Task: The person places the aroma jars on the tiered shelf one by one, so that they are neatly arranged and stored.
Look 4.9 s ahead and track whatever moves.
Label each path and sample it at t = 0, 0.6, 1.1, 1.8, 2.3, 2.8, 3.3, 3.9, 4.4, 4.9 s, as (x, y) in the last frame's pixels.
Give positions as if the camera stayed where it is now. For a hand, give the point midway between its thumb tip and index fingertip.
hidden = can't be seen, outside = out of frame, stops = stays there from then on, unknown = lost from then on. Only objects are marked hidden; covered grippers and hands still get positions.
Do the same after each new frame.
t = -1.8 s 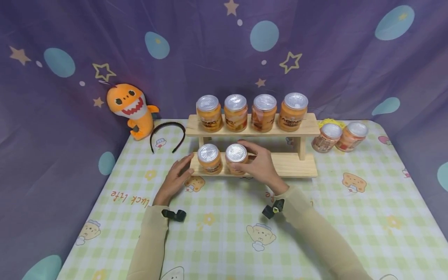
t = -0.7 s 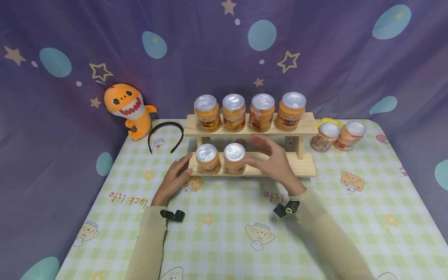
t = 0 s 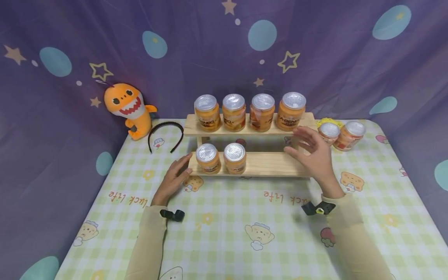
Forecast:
orange aroma jar with silver lid: (349, 135) (349, 135) (349, 135) (349, 135) (349, 135) (350, 135) (350, 135) (357, 137) (362, 140) (364, 141)
right hand: (287, 138) (325, 131) (345, 130) (356, 128) (354, 127) (349, 127) (348, 127) (356, 129) (360, 132) (363, 133)

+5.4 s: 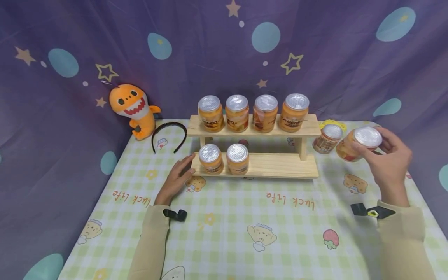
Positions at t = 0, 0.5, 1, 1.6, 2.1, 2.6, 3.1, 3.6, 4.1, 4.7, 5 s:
orange aroma jar with silver lid: (359, 144) (343, 146) (323, 149) (296, 152) (277, 155) (267, 157) stops
right hand: (358, 136) (342, 139) (320, 142) (292, 145) (272, 149) (261, 151) (260, 153) (264, 153) (289, 147) (326, 138) (339, 134)

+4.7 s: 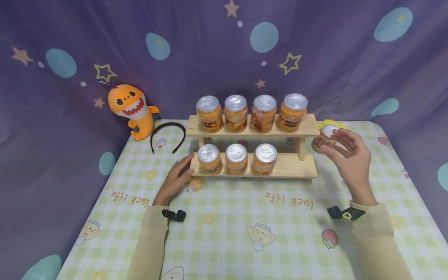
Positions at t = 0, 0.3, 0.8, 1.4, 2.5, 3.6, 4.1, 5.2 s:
orange aroma jar with silver lid: (325, 138) (325, 138) (325, 138) (325, 138) (326, 138) (328, 140) (337, 140) (336, 144)
right hand: (325, 138) (337, 134) (335, 129) (329, 130) (324, 129) (325, 130) (334, 131) (334, 136)

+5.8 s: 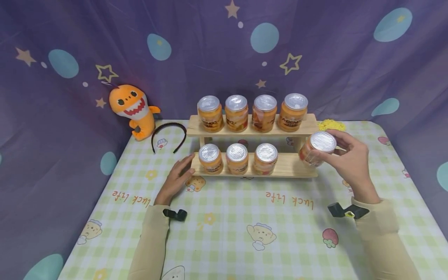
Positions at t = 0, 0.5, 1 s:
orange aroma jar with silver lid: (318, 149) (301, 154) (297, 157)
right hand: (315, 141) (296, 148) (292, 150)

